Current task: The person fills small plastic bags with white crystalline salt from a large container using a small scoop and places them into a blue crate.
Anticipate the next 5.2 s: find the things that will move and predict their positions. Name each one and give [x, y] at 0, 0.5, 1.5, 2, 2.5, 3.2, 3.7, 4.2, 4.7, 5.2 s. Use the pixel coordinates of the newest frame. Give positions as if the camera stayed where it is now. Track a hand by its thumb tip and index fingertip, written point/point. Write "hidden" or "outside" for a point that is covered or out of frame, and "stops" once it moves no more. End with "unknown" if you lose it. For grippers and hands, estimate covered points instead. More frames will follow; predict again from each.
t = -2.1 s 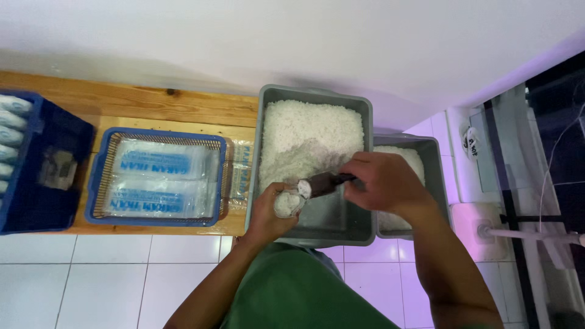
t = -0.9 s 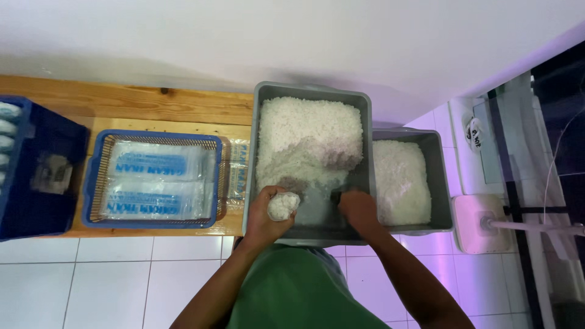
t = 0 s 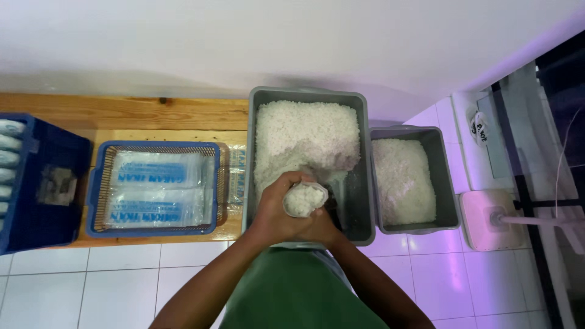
clear plastic bag with blue print: [303, 200] [297, 200] [299, 186] [295, 180] [294, 181] [294, 188] [296, 194] [295, 200] [309, 208] [302, 205]
left hand: [318, 209]/[307, 177] [306, 213]/[299, 176] [304, 209]/[300, 175] [302, 195]/[295, 165] [300, 196]/[292, 170] [301, 205]/[296, 183] [304, 213]/[301, 187] [302, 217]/[299, 188] [313, 216]/[314, 184] [304, 212]/[306, 190]
right hand: [300, 219]/[299, 187] [284, 223]/[299, 177] [292, 217]/[285, 201] [292, 223]/[292, 206] [288, 222]/[292, 197] [290, 220]/[291, 212] [293, 223]/[295, 214] [323, 195]/[320, 182] [298, 233]/[296, 199] [325, 197]/[319, 175]

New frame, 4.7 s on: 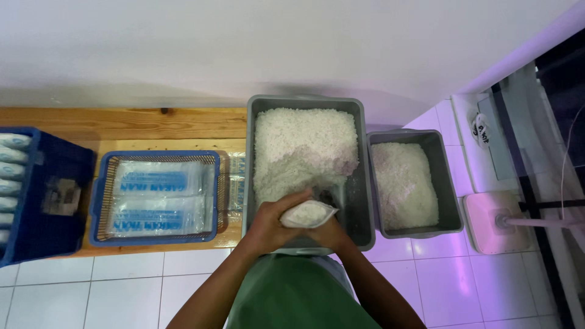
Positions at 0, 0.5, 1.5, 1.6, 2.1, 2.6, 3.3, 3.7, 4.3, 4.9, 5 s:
clear plastic bag with blue print: [307, 215] [300, 211] [298, 202] [295, 199] [298, 199] [303, 204] [310, 203] [307, 205] [307, 203] [301, 206] [301, 207]
left hand: [310, 223]/[310, 191] [302, 218]/[304, 197] [304, 202]/[300, 186] [302, 191]/[300, 183] [306, 194]/[302, 185] [311, 210]/[314, 188] [299, 204]/[299, 201] [294, 204]/[291, 205] [295, 201]/[294, 206] [290, 208]/[291, 210] [290, 208]/[291, 210]
right hand: [297, 239]/[295, 205] [322, 204]/[315, 182] [295, 232]/[290, 209] [293, 225]/[289, 209] [297, 223]/[292, 211] [316, 201]/[318, 193] [325, 196]/[319, 197] [324, 197]/[323, 200] [318, 203]/[321, 201] [310, 202]/[311, 205] [312, 201]/[311, 205]

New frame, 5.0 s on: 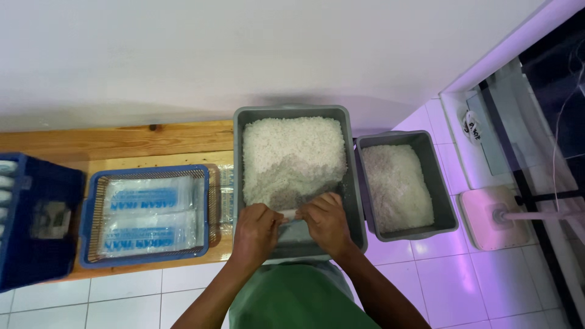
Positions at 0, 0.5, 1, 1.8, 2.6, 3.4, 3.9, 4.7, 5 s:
clear plastic bag with blue print: [289, 216] [291, 217] [294, 221] [294, 215] [292, 217] [244, 219] [181, 241] [96, 261] [16, 257]
left hand: [278, 217]/[279, 220] [282, 217]/[283, 218] [277, 218]/[283, 219] [278, 216]/[282, 219] [279, 217]/[282, 222] [230, 221]/[236, 228] [164, 244]/[174, 252] [88, 254]/[98, 258] [24, 248]/[30, 250]
right hand: [299, 209]/[299, 213] [295, 214]/[300, 218] [304, 220]/[307, 220] [306, 209]/[307, 214] [299, 213]/[303, 213] [267, 215]/[262, 223] [189, 252]/[193, 244] [116, 250]/[119, 252] [37, 249]/[36, 250]

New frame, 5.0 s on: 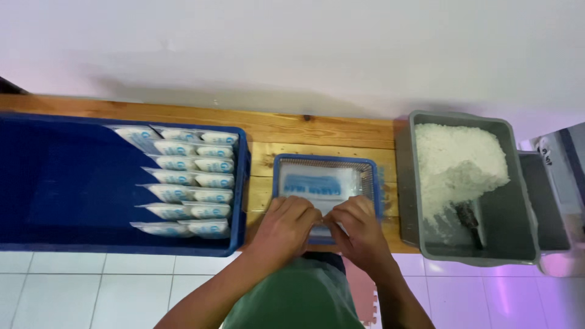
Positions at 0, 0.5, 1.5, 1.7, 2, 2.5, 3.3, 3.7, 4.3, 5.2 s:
clear plastic bag with blue print: [322, 224] [296, 211] [101, 197] [61, 185] [78, 166] [153, 158] [148, 156] [140, 153] stops
left hand: [315, 217]/[319, 219] [268, 208]/[285, 211] [61, 184]/[61, 194] [26, 162]/[27, 170] [61, 147]/[58, 150] [147, 148]/[142, 149] [142, 143]/[137, 131] [136, 173]/[139, 151] [174, 183]/[189, 149] [281, 226]/[290, 219]
right hand: [327, 219]/[328, 220] [302, 208]/[305, 212] [112, 187]/[112, 189] [65, 169]/[73, 170] [76, 152]/[87, 149] [150, 147]/[157, 146] [155, 142]/[157, 138] [124, 169]/[135, 147] [192, 185]/[194, 160] [321, 215]/[319, 211]

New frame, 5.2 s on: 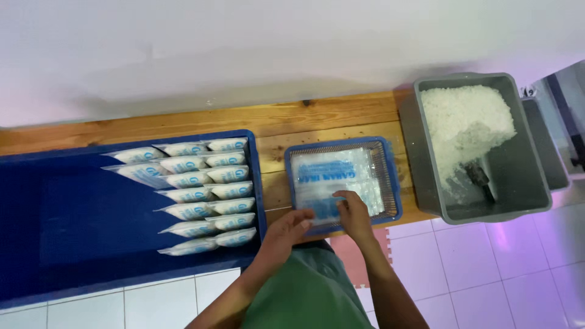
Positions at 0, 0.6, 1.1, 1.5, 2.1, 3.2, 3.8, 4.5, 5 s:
small dark scoop: [479, 178] [479, 178] [479, 178] [479, 178] [479, 178] [479, 178] [453, 180] [470, 176] [452, 170]
clear plastic bag with blue print: [336, 201] [336, 201] [344, 206] [356, 207] [379, 210] [531, 183] [502, 186] [488, 191] [475, 187]
left hand: [307, 223]/[313, 214] [320, 223]/[319, 201] [326, 207]/[334, 201] [359, 224]/[351, 199] [391, 232]/[389, 187] [513, 206]/[523, 169] [513, 195]/[485, 166] [496, 205]/[479, 175] [488, 200]/[461, 172]
right hand: [337, 201]/[334, 197] [358, 195]/[365, 189] [364, 197]/[371, 184] [370, 192]/[374, 185] [386, 204]/[382, 192] [549, 195]/[545, 178] [463, 189]/[465, 192] [488, 185]/[486, 182] [470, 178]/[466, 180]

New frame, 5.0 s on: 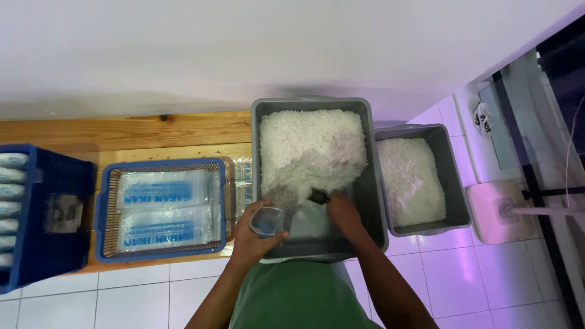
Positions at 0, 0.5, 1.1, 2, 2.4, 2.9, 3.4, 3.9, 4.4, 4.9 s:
small dark scoop: [321, 196] [331, 195] [308, 206] [303, 200] [327, 198] [308, 211] [330, 203] [299, 200] [339, 195] [308, 214]
clear plastic bag with blue print: [267, 221] [281, 218] [295, 214] [282, 216] [289, 216] [293, 217] [279, 217] [284, 221] [292, 219] [290, 221]
left hand: [287, 236]/[267, 203] [298, 230]/[282, 201] [309, 223]/[297, 190] [300, 227]/[282, 200] [303, 229]/[288, 200] [306, 228]/[292, 195] [296, 228]/[278, 200] [301, 230]/[284, 203] [306, 230]/[290, 200] [306, 229]/[288, 200]
right hand: [331, 207]/[333, 208] [345, 200]/[348, 194] [324, 215]/[333, 209] [311, 205]/[316, 203] [343, 199]/[344, 195] [323, 212]/[331, 209] [349, 210]/[350, 206] [310, 205]/[313, 206] [358, 199]/[360, 192] [332, 217]/[329, 209]

